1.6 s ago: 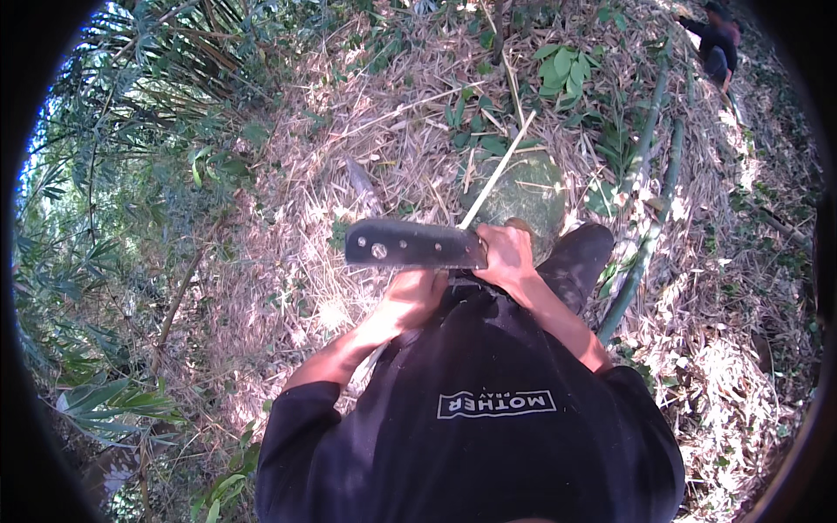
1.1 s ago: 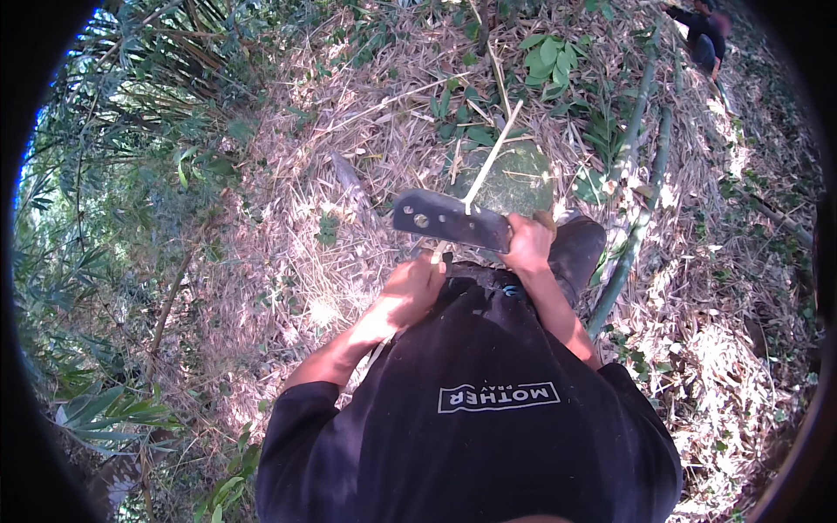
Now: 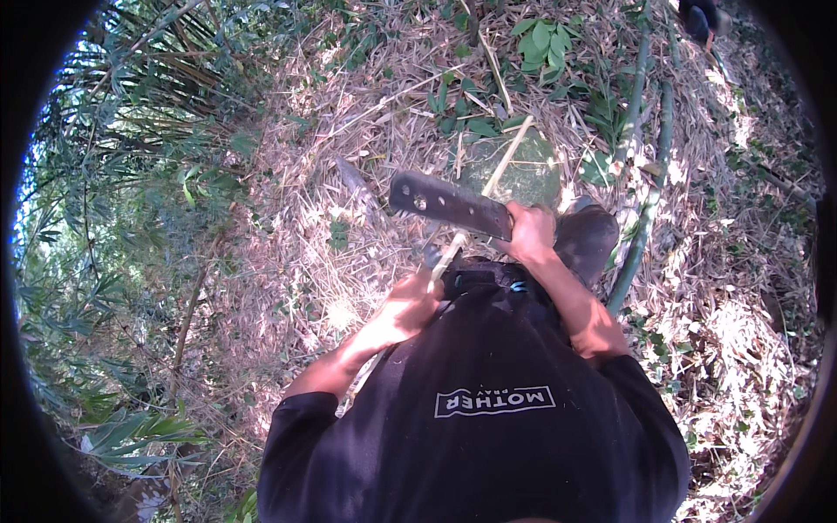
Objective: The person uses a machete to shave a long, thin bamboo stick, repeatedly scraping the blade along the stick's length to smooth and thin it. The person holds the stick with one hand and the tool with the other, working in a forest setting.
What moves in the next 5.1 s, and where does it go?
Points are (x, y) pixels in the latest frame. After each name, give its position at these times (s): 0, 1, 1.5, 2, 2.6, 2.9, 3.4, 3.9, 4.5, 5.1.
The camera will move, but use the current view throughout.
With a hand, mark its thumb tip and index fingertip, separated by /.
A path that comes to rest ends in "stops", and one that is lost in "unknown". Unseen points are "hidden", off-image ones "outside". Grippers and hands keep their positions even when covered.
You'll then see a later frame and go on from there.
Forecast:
machete with perforated blade: (468, 212) (486, 177) (490, 166) (528, 153) (444, 203) (479, 174) (566, 147) (509, 201) (476, 212) (534, 168)
long thin bamboo stick: (449, 255) (442, 221) (453, 235) (447, 269) (432, 234) (432, 239) (422, 241) (467, 202) (459, 230) (456, 260)
left hand: (438, 294)/(435, 288) (434, 236)/(445, 251) (447, 257)/(443, 279) (437, 290)/(438, 298) (430, 257)/(424, 275) (428, 266)/(424, 283) (401, 280)/(402, 289) (471, 220)/(459, 226) (463, 233)/(471, 243) (456, 288)/(445, 292)
right hand: (503, 228)/(512, 211) (502, 211)/(514, 208) (499, 212)/(509, 200) (529, 182)/(537, 188) (477, 223)/(488, 214) (488, 208)/(500, 205) (555, 167)/(563, 184) (514, 214)/(525, 213) (489, 234)/(497, 219) (528, 203)/(537, 204)

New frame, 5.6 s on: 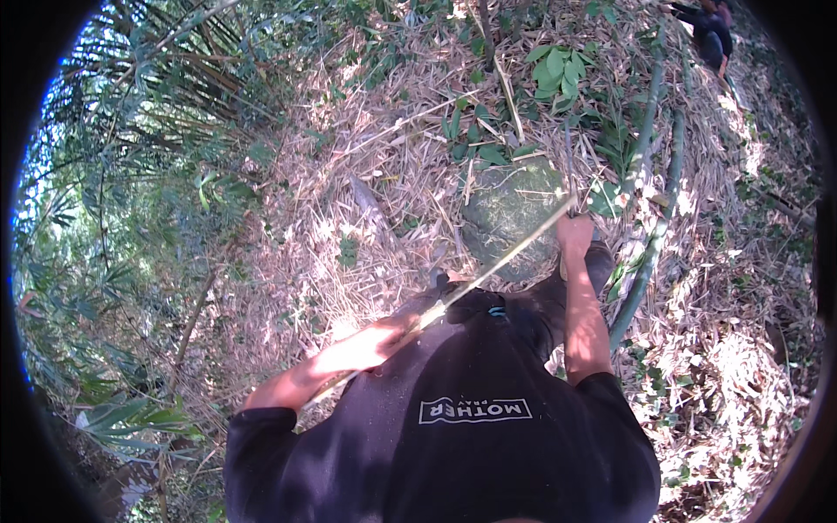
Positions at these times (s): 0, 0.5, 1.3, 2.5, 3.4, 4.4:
machete with perforated blade: (572, 183) (486, 216) (488, 172) (534, 254) (530, 251) (527, 250)
long thin bamboo stick: (438, 309) (425, 242) (430, 274) (392, 249) (334, 250) (294, 251)
left hand: (416, 340)/(419, 328) (417, 251)/(427, 266) (421, 291)/(423, 303) (396, 241)/(422, 252) (329, 232)/(346, 224) (283, 243)/(295, 226)
right hand: (561, 208)/(569, 219) (495, 241)/(505, 242) (491, 210)/(501, 209) (520, 256)/(520, 265) stops

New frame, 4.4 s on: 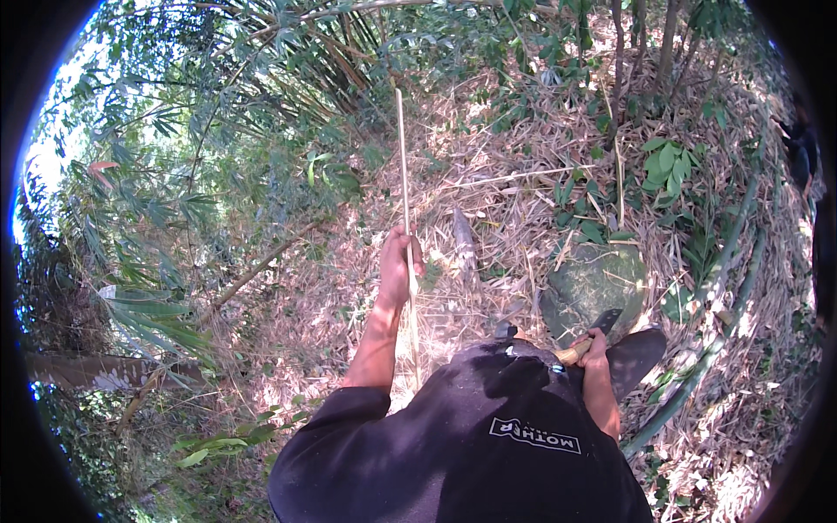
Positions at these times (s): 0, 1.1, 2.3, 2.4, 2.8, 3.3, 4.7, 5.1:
machete with perforated blade: (599, 328) (596, 338) (521, 284) (518, 288) (521, 291) (514, 317) (584, 290) (637, 283)
long thin bamboo stick: (409, 248) (485, 293) (543, 272) (544, 274) (546, 284) (549, 308) (510, 334) (504, 318)
left hand: (403, 237)/(418, 228) (489, 299)/(501, 287) (525, 305)/(534, 302) (526, 309)/(532, 308) (517, 321)/(525, 321) (518, 340)/(526, 339) (488, 358)/(501, 349) (485, 341)/(493, 344)
right hand: (590, 327)/(585, 336) (590, 334)/(586, 340) (554, 302)/(565, 294) (554, 302)/(565, 293) (546, 321)/(555, 308) (553, 332)/(562, 319) (598, 311)/(604, 316) (625, 297)/(628, 302)

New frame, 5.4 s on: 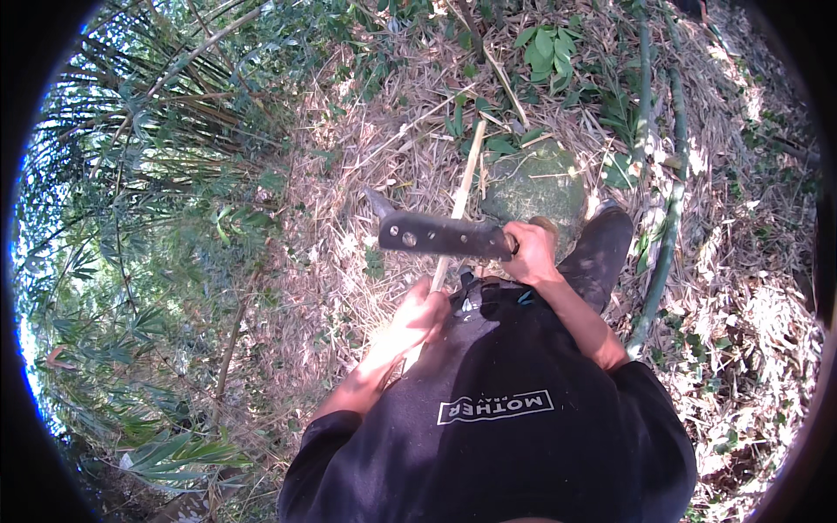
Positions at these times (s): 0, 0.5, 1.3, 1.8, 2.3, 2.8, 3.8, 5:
machete with perforated blade: (460, 238) (479, 218) (497, 212) (568, 170) (587, 157) (581, 149) (487, 233) (553, 217)
long thin bamboo stick: (441, 271) (453, 284) (456, 302) (467, 287) (485, 277) (491, 256) (467, 268) (457, 266)
left hand: (441, 293)/(447, 293) (452, 309)/(455, 309) (453, 326)/(454, 325) (460, 318)/(467, 319) (470, 307)/(486, 320) (496, 265)/(515, 264) (478, 272)/(481, 281) (449, 267)/(465, 291)
right hand: (502, 251)/(505, 234) (500, 248)/(509, 241) (518, 232)/(523, 229) (556, 198)/(555, 209) (555, 175)/(550, 181) (555, 185)/(553, 195) (505, 259)/(517, 249) (539, 232)/(536, 239)

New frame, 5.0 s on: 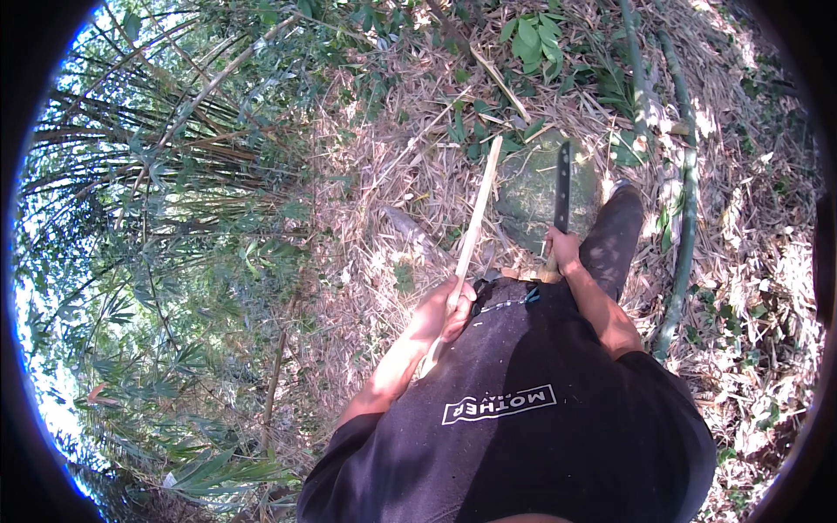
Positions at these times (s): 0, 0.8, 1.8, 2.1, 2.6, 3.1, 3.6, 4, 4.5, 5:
machete with perforated blade: (562, 209) (568, 200) (564, 207) (565, 207) (549, 188) (476, 251) (460, 268) (499, 211) (470, 279) (496, 268)
long thin bamboo stick: (460, 275) (439, 265) (441, 269) (440, 270) (428, 266) (448, 295) (457, 299) (473, 289) (471, 306) (482, 299)
left hand: (453, 277)/(471, 298) (444, 273)/(440, 291) (446, 287)/(439, 299) (443, 290)/(436, 302) (425, 274)/(443, 279) (448, 275)/(458, 279) (465, 281)/(470, 289) (476, 293)/(480, 302) (476, 290)/(482, 294) (486, 291)/(491, 295)
right hand: (551, 227)/(549, 235) (554, 220)/(551, 228) (549, 227)/(548, 232) (549, 227)/(550, 232) (541, 221)/(543, 227) (508, 254)/(511, 232) (491, 272)/(496, 251) (517, 245)/(522, 228) (496, 278)/(506, 261) (527, 264)/(533, 247)

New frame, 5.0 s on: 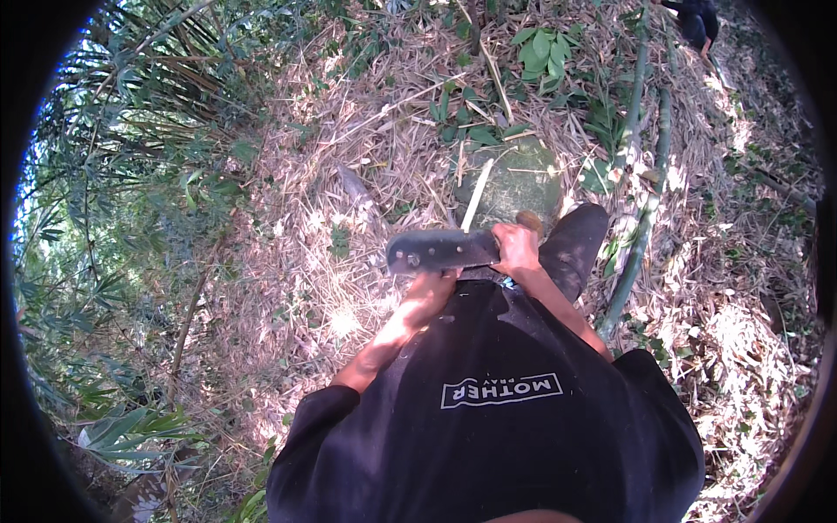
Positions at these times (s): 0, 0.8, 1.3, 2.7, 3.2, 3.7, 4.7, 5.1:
machete with perforated blade: (460, 248) (465, 230) (479, 218) (466, 247) (454, 244) (453, 240) (441, 256) (445, 259)
left hand: (454, 268)/(455, 273) (451, 287)/(444, 283) (452, 284)/(446, 285) (455, 290)/(460, 277) (451, 287)/(451, 259) (451, 286)/(446, 275) (446, 284)/(448, 278) (443, 289)/(438, 274)
right hand: (493, 252)/(503, 236) (494, 250)/(500, 232) (505, 232)/(512, 219) (490, 248)/(498, 241) (482, 248)/(492, 237) (478, 246)/(488, 239) (473, 261)/(482, 252) (470, 258)/(478, 248)

